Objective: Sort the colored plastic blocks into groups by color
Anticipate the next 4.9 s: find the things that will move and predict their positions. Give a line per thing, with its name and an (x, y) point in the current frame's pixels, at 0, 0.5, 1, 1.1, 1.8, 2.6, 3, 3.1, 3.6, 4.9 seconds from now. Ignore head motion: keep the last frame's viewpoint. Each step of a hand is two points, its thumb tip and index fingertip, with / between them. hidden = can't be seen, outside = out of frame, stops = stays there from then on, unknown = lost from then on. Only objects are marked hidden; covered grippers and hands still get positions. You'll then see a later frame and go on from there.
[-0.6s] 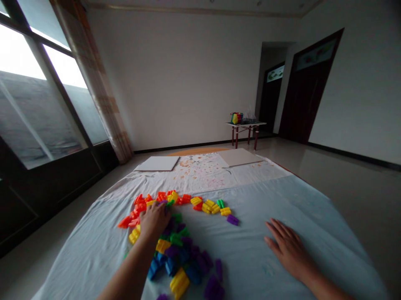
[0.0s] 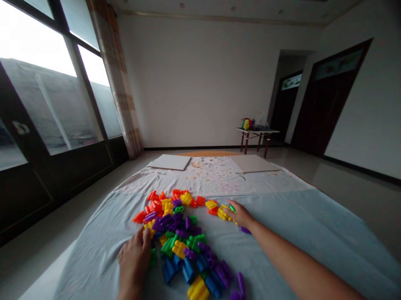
pile of colored plastic blocks: (183, 238) (182, 235) (181, 234) (181, 235) (178, 244) (186, 252) (188, 254) (186, 253) (185, 249) (189, 255)
left hand: (147, 231)/(147, 229) (149, 240)/(151, 232) (147, 243)/(151, 232) (146, 243)/(150, 232) (144, 244)/(149, 231) (146, 242)/(150, 231) (161, 227)/(167, 220) (166, 227)/(171, 219) (159, 206)/(151, 207) (193, 227)/(194, 217)
right hand: (224, 208)/(225, 201) (186, 193)/(187, 197) (167, 206)/(170, 207) (167, 208)/(170, 209) (149, 211)/(155, 203) (224, 284)/(206, 233) (218, 275)/(208, 232) (212, 241)/(209, 219) (230, 222)/(232, 211) (230, 223)/(230, 215)

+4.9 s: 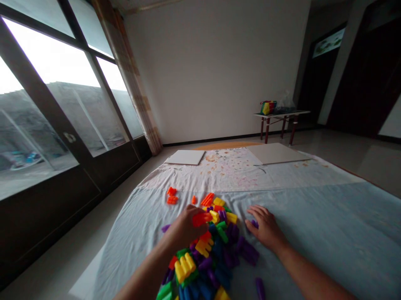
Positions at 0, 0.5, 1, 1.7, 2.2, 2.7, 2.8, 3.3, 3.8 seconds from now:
pile of colored plastic blocks: (204, 250) (208, 241) (202, 232) (206, 245) (194, 240) (183, 234) (181, 230) (189, 234) (187, 227)
purple plastic block: (254, 223) (254, 224) (255, 225) (253, 222) (255, 229) (231, 224) (231, 220) hidden hidden
left hand: (205, 227)/(206, 216) (213, 240)/(212, 220) unknown
right hand: (247, 221)/(247, 212) (247, 221)/(247, 213) (247, 222)/(247, 214) (245, 218)/(244, 210) (256, 225)/(251, 222) (237, 232)/(228, 218) (246, 231)/(236, 218) (291, 248)/(286, 229) (292, 250)/(286, 230)

